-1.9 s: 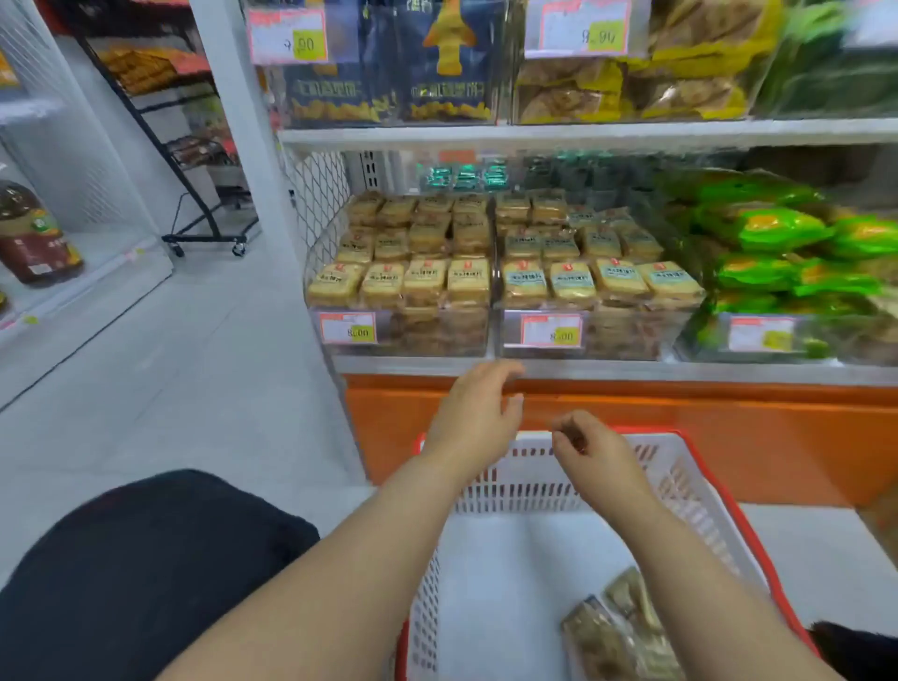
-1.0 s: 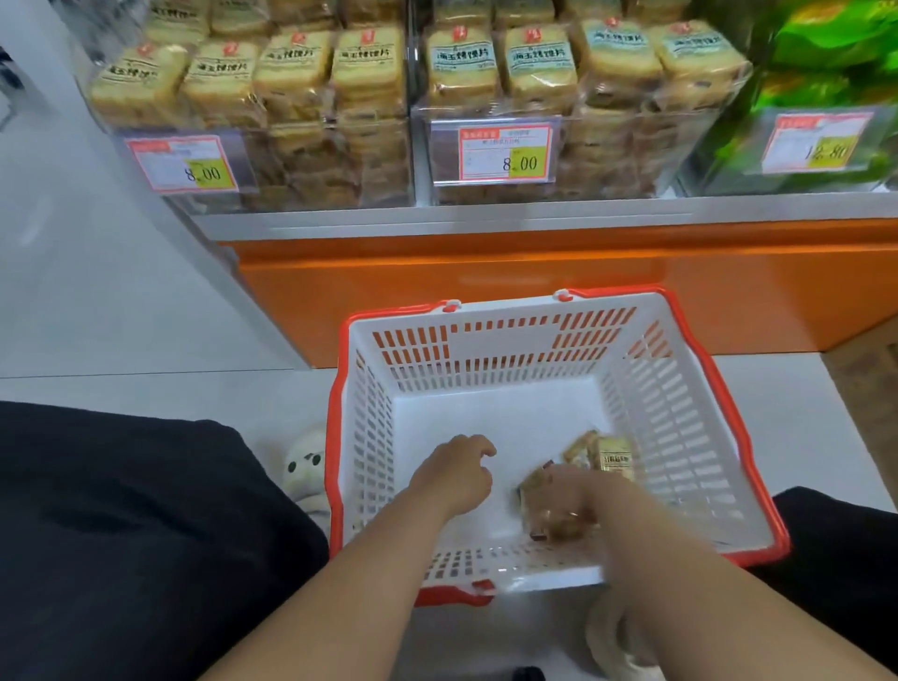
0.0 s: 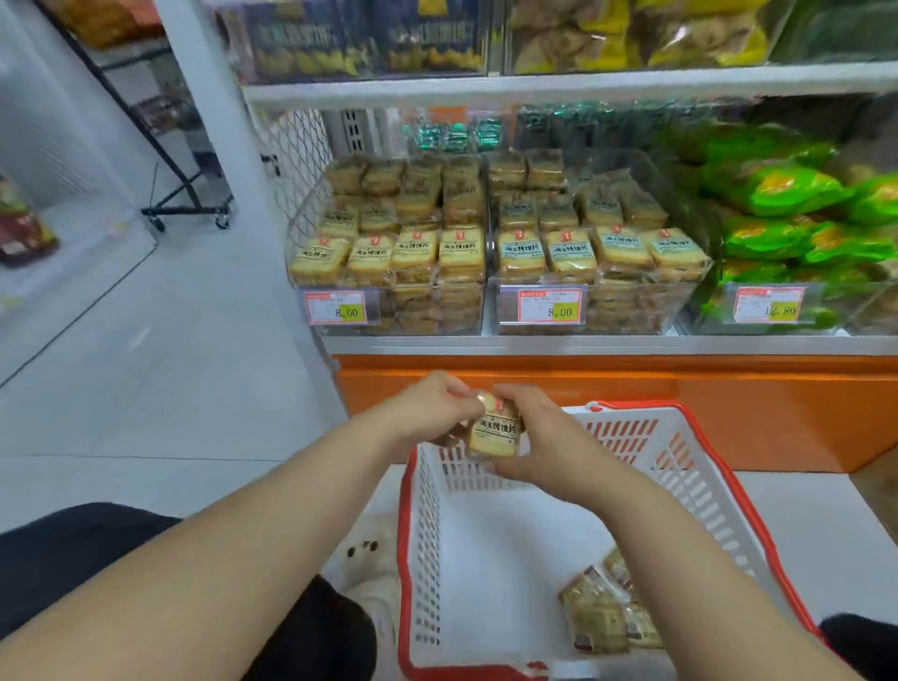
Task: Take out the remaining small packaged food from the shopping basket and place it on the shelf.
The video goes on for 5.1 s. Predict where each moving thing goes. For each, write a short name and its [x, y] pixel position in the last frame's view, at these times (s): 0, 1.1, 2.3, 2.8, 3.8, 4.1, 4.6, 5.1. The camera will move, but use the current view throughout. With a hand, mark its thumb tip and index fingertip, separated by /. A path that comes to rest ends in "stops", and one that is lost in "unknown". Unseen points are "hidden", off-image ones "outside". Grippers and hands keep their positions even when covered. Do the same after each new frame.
small yellow cracker packet: [492, 428] [347, 192] [371, 201] stops
small yellow cracker packet: hidden hidden [588, 607] [588, 607] [499, 524] [501, 503] [433, 442] [362, 323]
left hand: [485, 407]/[481, 403] [347, 291]/[359, 245] [472, 419]/[483, 386] [547, 559]/[552, 538] [492, 502]/[496, 509] [495, 515]/[488, 493] [438, 414]/[432, 398] [349, 262]/[347, 255]
right hand: [479, 463]/[488, 382] [346, 214]/[345, 177] [496, 428]/[490, 413] [611, 575]/[612, 564] [519, 528]/[496, 505] [536, 488]/[518, 465] [445, 479]/[468, 453] [373, 358]/[380, 312]

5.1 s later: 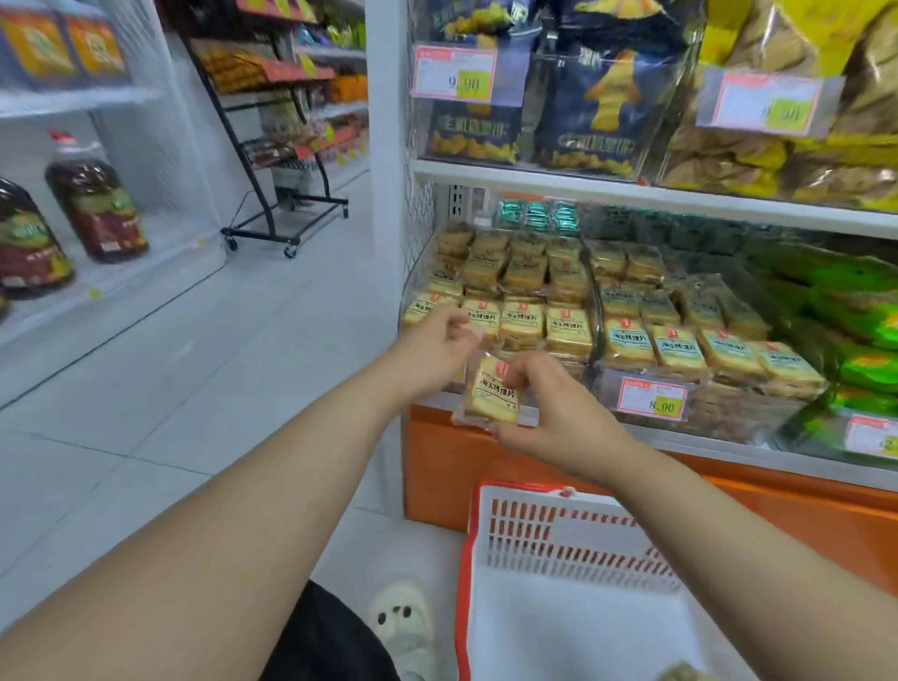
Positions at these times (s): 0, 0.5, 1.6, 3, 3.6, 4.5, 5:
small yellow cracker packet: [492, 390] [440, 248] [446, 263] stops
small yellow cracker packet: outside outside outside [596, 652] [560, 563] [567, 306] [571, 312]
left hand: [479, 328]/[470, 319] [419, 348]/[422, 336] [552, 518]/[556, 492] [597, 665]/[581, 606] [554, 560]/[538, 539] [554, 356]/[542, 301] [559, 359]/[547, 315]
right hand: [490, 426]/[504, 381] [435, 259]/[439, 226] [579, 518]/[581, 509] [600, 628]/[600, 658] [560, 629]/[564, 522] [570, 328]/[570, 288] [583, 336]/[594, 285]

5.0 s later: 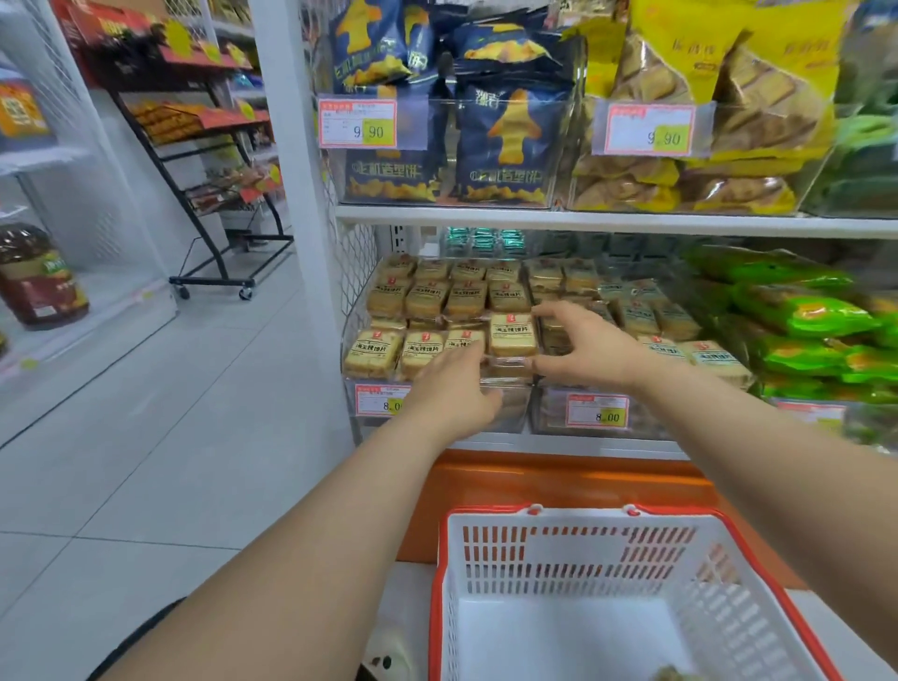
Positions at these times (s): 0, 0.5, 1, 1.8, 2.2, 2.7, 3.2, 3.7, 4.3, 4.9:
small yellow cracker packet: outside outside outside [579, 605] [530, 542] [463, 321] [463, 330] stops
left hand: [503, 385]/[488, 341] [594, 562]/[586, 521] outside/[613, 662] [579, 598]/[556, 566] [532, 529]/[507, 495] [419, 328]/[425, 318] [439, 360]/[440, 322] [437, 361]/[423, 311] [599, 645]/[608, 629] [588, 669]/[596, 657]
right hand: [523, 360]/[530, 306] [624, 559]/[628, 553] outside/[693, 660] [588, 579]/[577, 635] [534, 612]/[522, 508] [456, 357]/[466, 305] [463, 357]/[462, 314] [491, 371]/[495, 329] [646, 670]/[651, 653] outside/[667, 667]

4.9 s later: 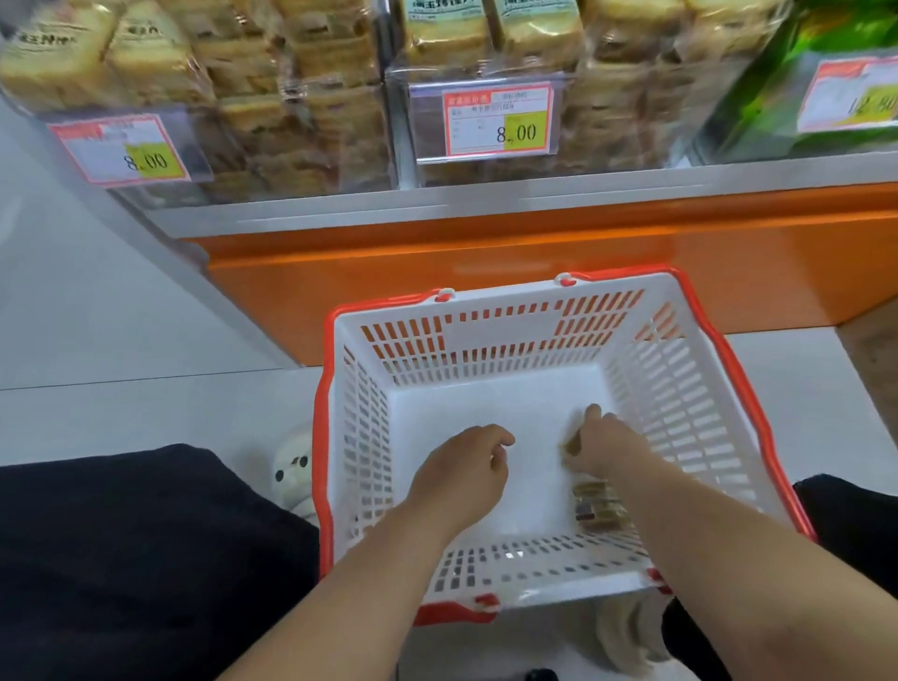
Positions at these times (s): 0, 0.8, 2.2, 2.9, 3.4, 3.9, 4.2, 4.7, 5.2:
small yellow cracker packet: [577, 445] [438, 403] outside stops
small yellow cracker packet: [600, 506] [600, 506] [600, 506] [600, 506] [600, 506] [596, 503] [520, 471] [411, 425] [308, 403]
left hand: [499, 448]/[512, 434] [438, 410]/[425, 385] [109, 80]/outside [168, 79]/outside [491, 470]/[501, 437] [492, 464]/[497, 442] [463, 438]/[456, 436] [405, 423]/[392, 393] [328, 345]/[327, 305]
right hand: [561, 451]/[592, 422] [443, 383]/[487, 314] [115, 13]/outside [171, 152]/[166, 59] [563, 467]/[571, 449] [594, 514]/[600, 500] [534, 485]/[528, 468] [449, 393]/[445, 374] [367, 434]/[344, 363]

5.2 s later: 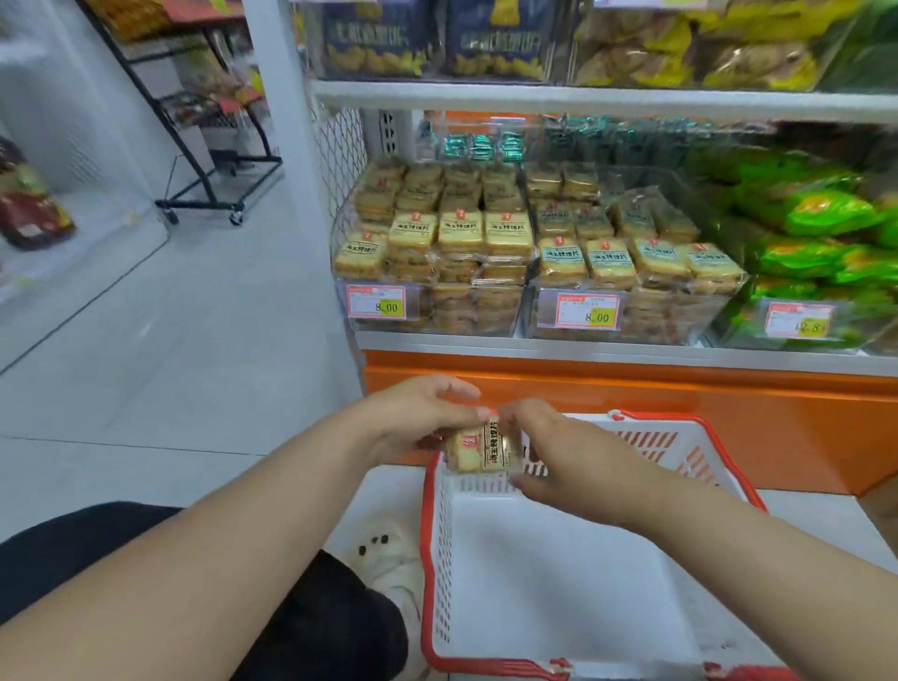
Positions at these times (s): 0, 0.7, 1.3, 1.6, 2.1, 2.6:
small yellow cracker packet: [483, 447] [409, 342] [337, 173] [342, 225] [350, 215] [350, 215]
left hand: [493, 416]/[485, 396] [419, 314]/[422, 310] [331, 264]/[341, 228] [338, 259]/[338, 218] [375, 256]/[362, 196] [399, 249]/[394, 205]
right hand: [508, 476]/[501, 428] [420, 381]/[415, 314] [350, 208]/[361, 165] [358, 248]/[356, 214] [413, 241]/[424, 200] [427, 246]/[432, 204]

